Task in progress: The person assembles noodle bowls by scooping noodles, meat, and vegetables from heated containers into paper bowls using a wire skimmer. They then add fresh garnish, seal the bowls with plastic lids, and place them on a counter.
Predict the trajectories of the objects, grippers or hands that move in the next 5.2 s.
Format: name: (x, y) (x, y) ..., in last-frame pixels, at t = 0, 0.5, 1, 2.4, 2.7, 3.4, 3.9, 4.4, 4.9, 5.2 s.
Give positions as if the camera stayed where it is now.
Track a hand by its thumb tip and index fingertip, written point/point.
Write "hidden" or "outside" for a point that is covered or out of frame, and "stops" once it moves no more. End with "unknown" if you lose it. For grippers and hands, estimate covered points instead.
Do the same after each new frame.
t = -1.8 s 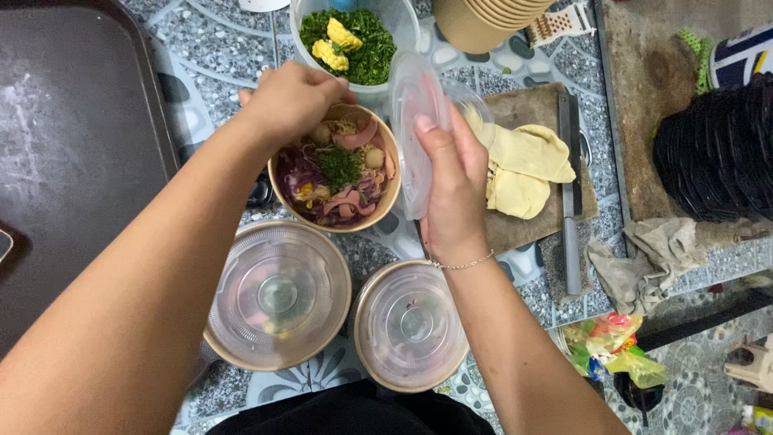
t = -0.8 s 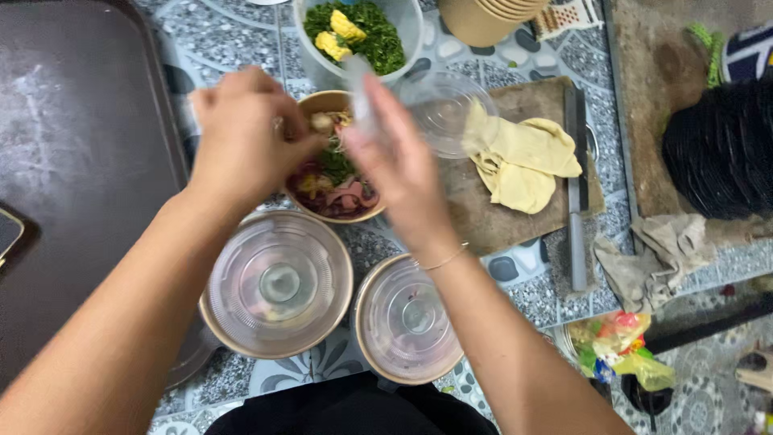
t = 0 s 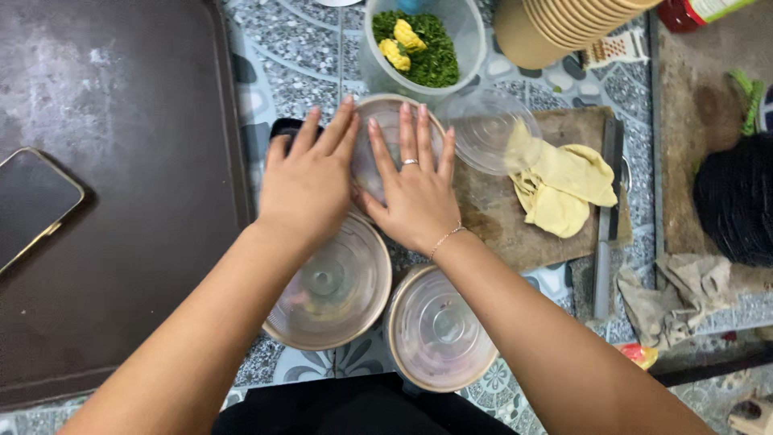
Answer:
clear round plastic lid: (396, 149) (385, 152) (372, 139) hidden hidden hidden hidden hidden hidden (391, 178)
left hand: (344, 181)/(353, 111) (358, 209)/(352, 110) (357, 201)/(315, 90) outside outside outside outside outside outside outside
right hand: (356, 191)/(375, 121) (370, 205)/(402, 118) (366, 205)/(379, 107) outside outside outside outside outside outside outside

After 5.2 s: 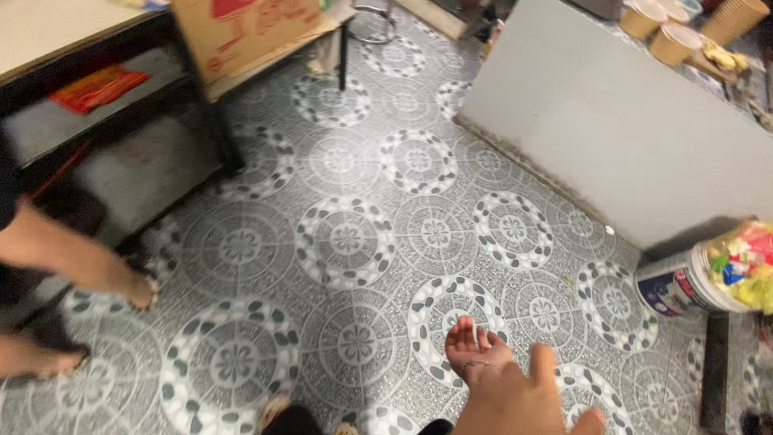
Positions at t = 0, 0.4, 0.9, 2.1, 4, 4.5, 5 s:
left hand: (561, 404)/(514, 358) (523, 273)/(483, 251) (531, 133)/(508, 124) outside outside outside outside
right hand: (469, 318)/(460, 311) (456, 252)/(449, 249) (488, 170)/(483, 167) outside outside outside outside

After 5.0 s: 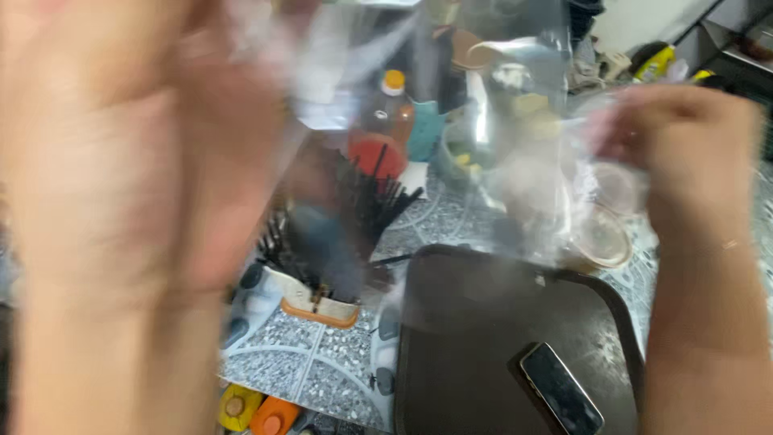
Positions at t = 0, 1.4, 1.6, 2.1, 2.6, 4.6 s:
clear plastic bag: (441, 133) (451, 177) (418, 213) (441, 212) (455, 207) (344, 69)
large clear plastic bag: hidden hidden (397, 60) (347, 136) (379, 165) outside
left hand: outside (173, 29)/(176, 28) (212, 53)/(222, 52) (200, 177)/(224, 166) unknown
right hand: (621, 93)/(599, 86) (525, 147)/(502, 130) (521, 154)/(496, 132) (548, 128)/(525, 113) (583, 105)/(560, 98) (230, 113)/(222, 70)

